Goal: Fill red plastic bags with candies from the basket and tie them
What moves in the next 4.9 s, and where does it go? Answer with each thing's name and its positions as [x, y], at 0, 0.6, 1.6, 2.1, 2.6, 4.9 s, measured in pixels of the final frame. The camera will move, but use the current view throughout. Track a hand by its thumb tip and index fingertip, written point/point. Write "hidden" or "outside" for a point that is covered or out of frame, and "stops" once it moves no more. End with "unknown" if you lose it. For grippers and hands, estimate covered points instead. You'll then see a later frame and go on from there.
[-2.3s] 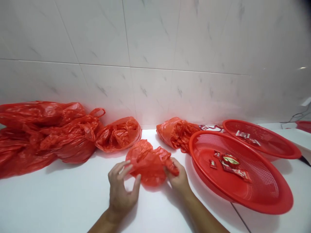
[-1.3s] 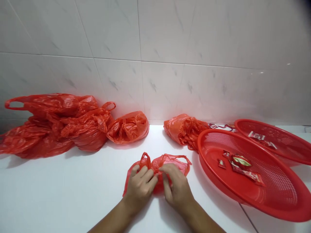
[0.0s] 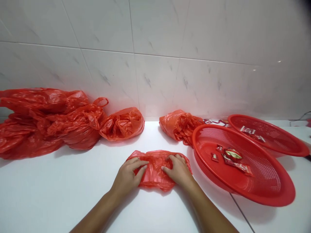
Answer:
red plastic bag: [157, 170] [156, 166] [158, 176] [158, 175] [159, 175] hidden
handful of wrapped candies: [232, 159] [232, 159] [232, 159] [222, 152] [230, 140] hidden
left hand: [144, 166]/[149, 164] [157, 188]/[170, 187] [149, 190]/[148, 159] stops
right hand: [164, 167]/[166, 161] [163, 178]/[161, 164] [210, 149]/[207, 146] [221, 159]/[223, 151] [227, 146]/[227, 143] unknown

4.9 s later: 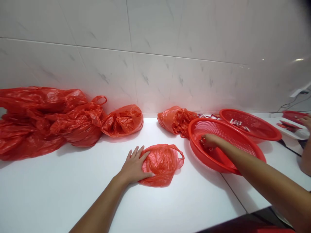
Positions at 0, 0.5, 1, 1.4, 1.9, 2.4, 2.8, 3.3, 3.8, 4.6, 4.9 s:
handful of wrapped candies: hidden [222, 145] [217, 136] [176, 146] [170, 152] [165, 153] [165, 152] [168, 151] [160, 154] [163, 156] [167, 152]

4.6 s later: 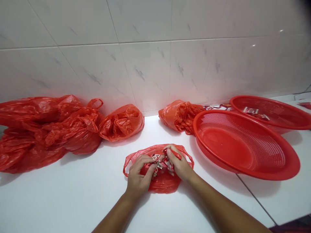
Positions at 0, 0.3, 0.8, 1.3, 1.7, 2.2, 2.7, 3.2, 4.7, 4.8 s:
red plastic bag: [161, 173] [161, 173] [161, 172] [160, 172] [158, 171] [158, 170] [158, 171] [155, 169] [160, 190] [159, 191]
handful of wrapped candies: [164, 162] [169, 158] [164, 166] [156, 166] [159, 163] [158, 161] [160, 163] [158, 163] hidden hidden
left hand: [153, 163]/[155, 163] [153, 160]/[153, 160] [158, 166]/[159, 164] [149, 157]/[149, 158] [139, 151]/[139, 154] [144, 153]/[140, 150] [135, 151]/[133, 152] [121, 152]/[115, 165] [162, 189]/[173, 166] [164, 191]/[174, 173]
right hand: [167, 149]/[165, 154] [177, 142]/[171, 146] [167, 153]/[154, 158] [160, 168]/[161, 164] [169, 165]/[166, 157] [162, 167]/[154, 165] [174, 149]/[175, 144] [176, 150]/[183, 160] unknown

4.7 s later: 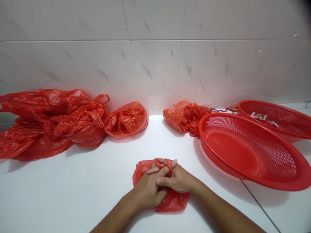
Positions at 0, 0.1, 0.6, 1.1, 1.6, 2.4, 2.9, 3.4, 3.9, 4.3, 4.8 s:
red plastic bag: [162, 188] [162, 190] [164, 185] [166, 181] [168, 183] [164, 188] [161, 177] [156, 157] [160, 163] [160, 164] [158, 166]
left hand: [164, 188]/[177, 166] [167, 190]/[177, 173] [157, 162]/[160, 153] [163, 175]/[161, 178] [157, 177]/[168, 181] [158, 160]/[165, 160] [144, 148]/[145, 159] [128, 142]/[126, 153] [138, 149]/[139, 147] [168, 185]/[159, 148] [167, 173]/[162, 157]

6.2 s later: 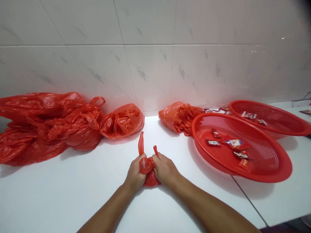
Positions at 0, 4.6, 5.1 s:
right hand: [155, 164]/[154, 167] [173, 135]/[168, 132] [174, 136]/[165, 133]

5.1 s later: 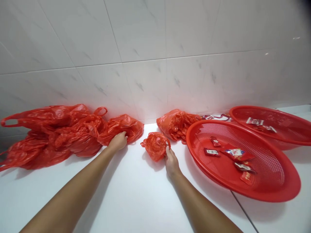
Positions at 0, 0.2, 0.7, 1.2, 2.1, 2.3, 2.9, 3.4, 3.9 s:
red plastic bag: [155, 146] [152, 147] [158, 153] [153, 156] [152, 166] [153, 163] [153, 156] [156, 156] [158, 157]
red plastic bag: [112, 133] [114, 140] [110, 145] [107, 148] [104, 154] stops
left hand: [130, 133]/[129, 132] [131, 141]/[132, 137] [128, 158]/[123, 166] [112, 156]/[108, 154] [147, 162]/[144, 153] [141, 160]/[138, 154] [147, 169]/[147, 162] [147, 168]/[149, 170] [150, 173]/[154, 174]
right hand: [168, 145]/[161, 142] [164, 148]/[157, 144] [171, 146]/[162, 143] [164, 149]/[155, 144] [167, 154]/[163, 154] [170, 151]/[167, 152] [170, 150]/[169, 144] [176, 152]/[172, 147] [158, 169]/[148, 166]

